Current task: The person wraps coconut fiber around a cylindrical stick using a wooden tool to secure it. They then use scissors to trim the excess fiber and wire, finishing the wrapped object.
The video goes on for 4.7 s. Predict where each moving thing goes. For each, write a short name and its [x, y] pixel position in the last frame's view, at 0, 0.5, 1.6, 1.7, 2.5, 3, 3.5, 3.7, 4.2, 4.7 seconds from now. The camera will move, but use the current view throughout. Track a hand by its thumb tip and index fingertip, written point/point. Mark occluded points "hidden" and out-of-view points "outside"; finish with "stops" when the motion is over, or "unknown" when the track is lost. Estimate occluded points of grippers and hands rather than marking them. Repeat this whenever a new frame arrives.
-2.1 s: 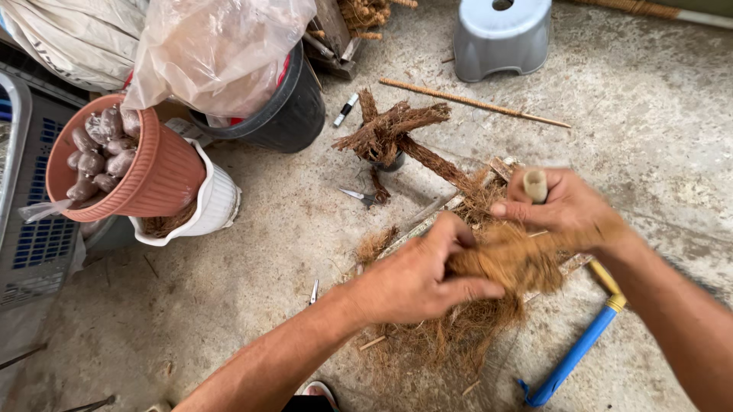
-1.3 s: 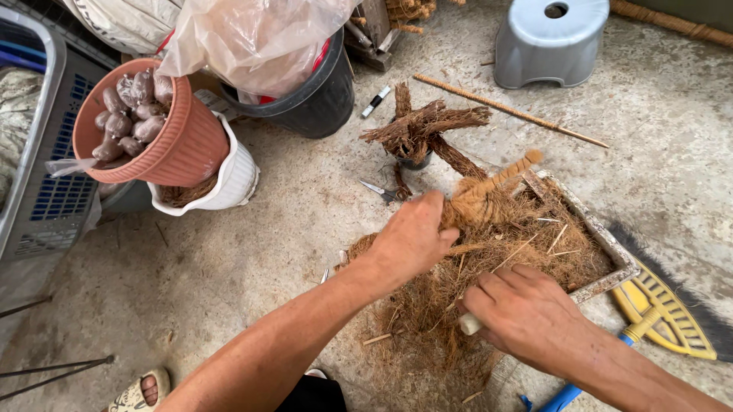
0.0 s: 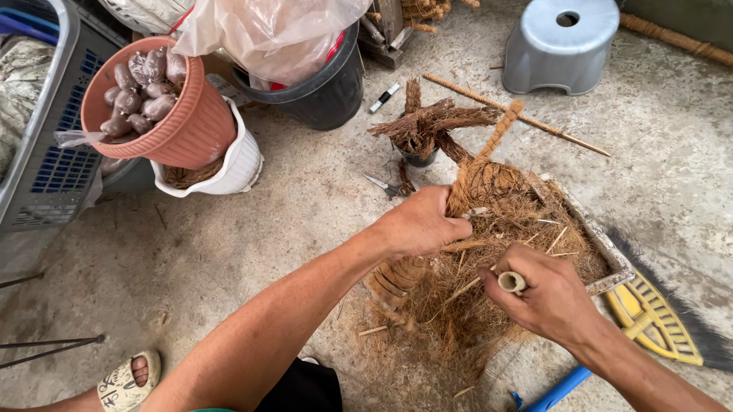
wrapped coconut fiber figure: [456, 206] [447, 188] [509, 256] [508, 242] [477, 201] [519, 290] [514, 228] [487, 210] [481, 225] [527, 300]
cream tube spool of black thread: [513, 283] [487, 321] [573, 215] [563, 226] [481, 315] [586, 236] [534, 270] [515, 282] [475, 332] [598, 230]
left hand: [462, 233]/[458, 228] [444, 209]/[436, 209] [485, 291]/[494, 249] [506, 280]/[506, 228] [461, 209]/[459, 203] [501, 294]/[506, 276] [498, 242]/[497, 227] [484, 218]/[474, 201] [450, 218]/[461, 203] [507, 305]/[518, 280]
right hand: [487, 280]/[506, 289] [485, 316]/[487, 307] [554, 213]/[547, 242] [536, 231]/[536, 232] [499, 299]/[493, 292] [545, 265]/[561, 261] [518, 254]/[527, 266] [479, 280]/[501, 292] [491, 311]/[488, 307] [555, 263]/[578, 252]

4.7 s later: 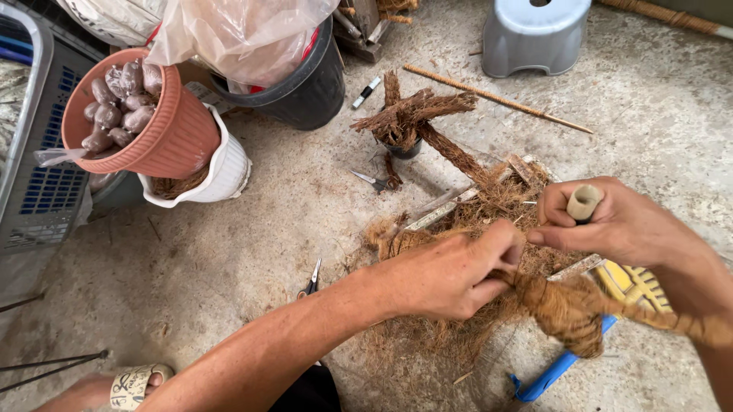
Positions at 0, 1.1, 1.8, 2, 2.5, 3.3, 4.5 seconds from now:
wrapped coconut fiber figure: [513, 282] [468, 209] [491, 256] [491, 216] [462, 202] [471, 207] [486, 232]
cream tube spool of black thread: [583, 206] [499, 293] [608, 194] [592, 200] [526, 256] [505, 279] [571, 242]
left hand: [494, 288]/[503, 262] [448, 210]/[461, 184] [475, 258]/[502, 256] [502, 252]/[495, 196] [481, 223]/[447, 153] [475, 193]/[480, 189] [518, 241]/[507, 217]
right hand: [543, 242]/[565, 230] [495, 284]/[507, 278] [562, 214]/[594, 233] [554, 212]/[568, 230] [496, 256]/[524, 262] [488, 276]/[504, 265] [537, 245]/[557, 236]

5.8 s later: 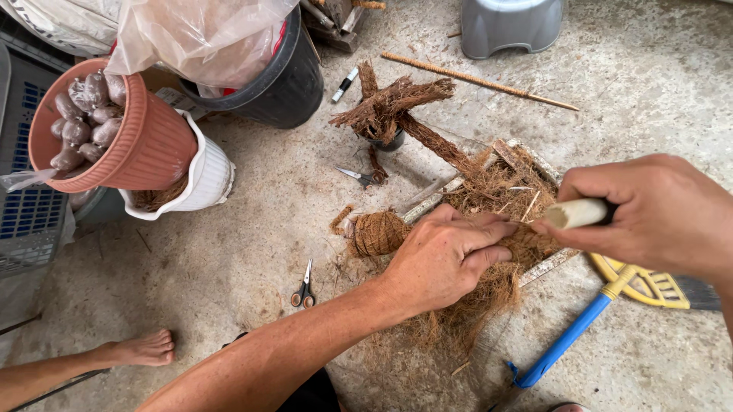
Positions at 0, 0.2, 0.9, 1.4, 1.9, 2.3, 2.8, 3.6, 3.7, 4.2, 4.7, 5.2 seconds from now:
wrapped coconut fiber figure: [441, 235] [471, 254] [446, 193] [444, 199] [457, 229] [468, 243] [496, 222] [453, 195] [452, 194] [440, 211] [429, 225] [460, 213]
cream tube spool of black thread: [581, 214] [639, 170] [513, 249] [492, 293] [581, 206] [609, 169] [575, 173] [472, 274] [461, 278] [530, 211] [576, 152] [528, 144]
left hand: [505, 258]/[515, 240] [506, 275]/[517, 258] [444, 167]/[447, 148] [457, 189]/[452, 171] [483, 225]/[486, 208] [505, 254]/[512, 233] [498, 231]/[502, 209] [459, 193]/[458, 170] [461, 189]/[456, 162] [462, 215]/[467, 192] [486, 240]/[498, 218] [472, 205]/[477, 173]
right hand: [559, 233]/[576, 230] [581, 204]/[614, 203] [479, 246]/[494, 260] [506, 268]/[509, 265] [534, 212]/[562, 208] [563, 204]/[595, 204] [537, 192]/[549, 200] [450, 269]/[468, 268] [458, 285]/[469, 270] [500, 219]/[516, 210] [537, 177]/[562, 168] [509, 163]/[507, 166]

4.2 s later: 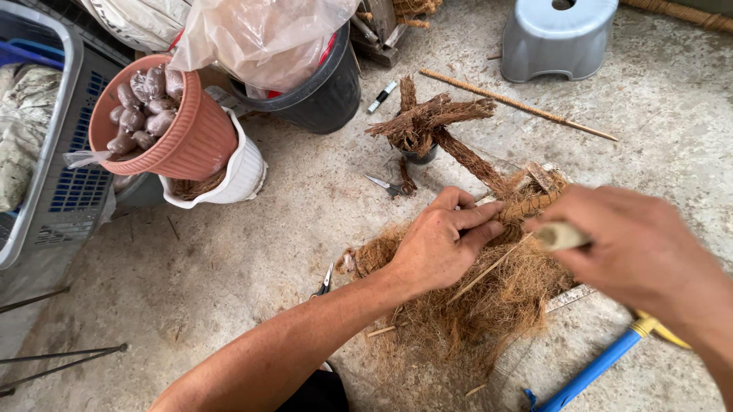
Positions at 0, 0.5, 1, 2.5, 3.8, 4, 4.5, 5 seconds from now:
wrapped coconut fiber figure: [470, 229] [458, 242] [497, 232] [448, 182] [500, 279] [508, 280] [478, 201] [472, 192]
cream tube spool of black thread: [564, 237] [608, 184] [560, 172] [523, 240] [600, 208] [598, 203] [541, 231] [494, 270]
left hand: [493, 235]/[498, 213] [517, 261]/[528, 241] [511, 225]/[517, 194] [458, 177]/[449, 132] [522, 314]/[535, 275] [529, 311]/[542, 270] [488, 206]/[478, 177] [484, 200]/[480, 178]
right hand: [532, 242]/[549, 235] [567, 205]/[593, 199] [539, 189]/[537, 191] [497, 238]/[506, 250] [554, 243]/[590, 239] [557, 238]/[595, 235] [512, 228]/[518, 252] [482, 268]/[495, 261]

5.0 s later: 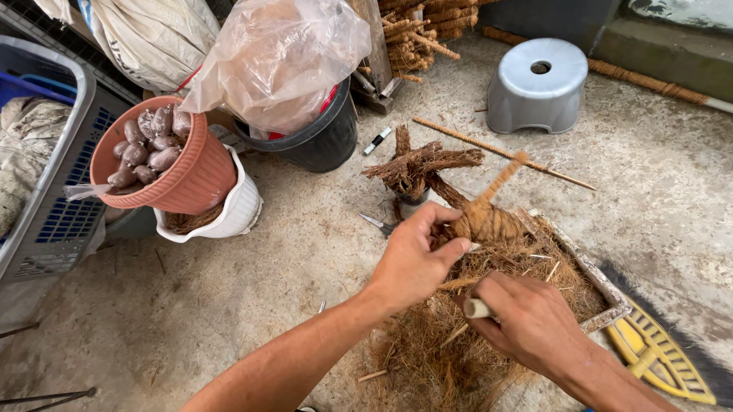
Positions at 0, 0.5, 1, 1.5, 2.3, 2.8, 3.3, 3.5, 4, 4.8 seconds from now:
wrapped coconut fiber figure: [458, 235] [474, 305] [498, 305] [451, 240] [470, 256] [418, 300] [471, 331] [478, 312] [473, 268] [449, 288]
cream tube spool of black thread: [480, 309] [529, 290] [529, 261] [523, 286] [491, 321] [491, 329] [513, 293] [524, 273] [530, 289] [522, 286]
left hand: [469, 242]/[464, 222] [482, 327]/[484, 314] [499, 335]/[500, 287] [474, 254]/[462, 234] [456, 288]/[460, 241] [478, 331]/[487, 276] outside/[490, 360] [506, 395]/[504, 298] [498, 302]/[482, 244] [484, 269]/[459, 237]
right hand: [469, 307]/[480, 301] [512, 309]/[522, 307] [517, 267]/[508, 280] [490, 287]/[503, 303] [486, 331]/[496, 315] [489, 339]/[492, 323] [498, 307]/[505, 319] [519, 286]/[513, 292] [509, 291]/[508, 293] [509, 300]/[510, 276]

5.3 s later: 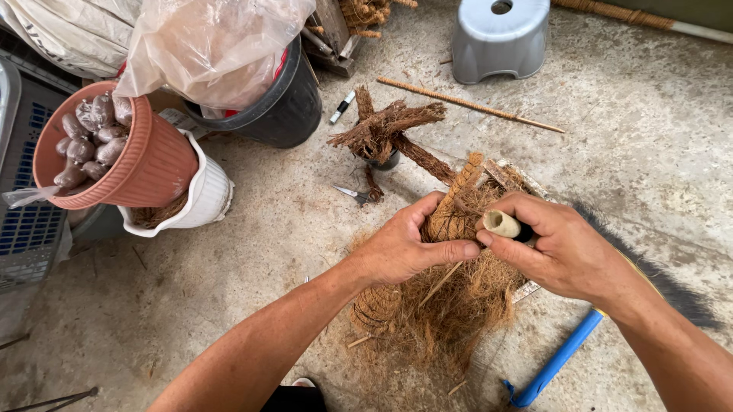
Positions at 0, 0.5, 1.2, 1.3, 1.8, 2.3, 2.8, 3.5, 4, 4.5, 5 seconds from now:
wrapped coconut fiber figure: [429, 246] [438, 246] [431, 245] [430, 246] [433, 253] [431, 250] [434, 250] [428, 250] [414, 237] [441, 248] [456, 260]
cream tube spool of black thread: [505, 227] [517, 216] [555, 246] [556, 245] [548, 242] [534, 236] [558, 265] [582, 239] [492, 272] [523, 255] [521, 256]
left hand: [471, 255]/[466, 201] [470, 275]/[473, 235] [471, 249]/[467, 198] [472, 252]/[470, 199] [468, 251]/[476, 223] [471, 263]/[470, 222] [466, 242]/[445, 204] [481, 252]/[445, 204] [475, 216]/[419, 177] [489, 282]/[473, 205] [497, 319]/[485, 243]
right hand: [486, 242]/[489, 230] [498, 236]/[498, 230] [509, 245]/[522, 233] [508, 241]/[519, 227] [500, 237]/[508, 238] [489, 237]/[493, 239] [503, 249]/[513, 241] [528, 251]/[543, 247] [461, 284]/[485, 288] [483, 274]/[494, 255] [483, 281]/[494, 285]

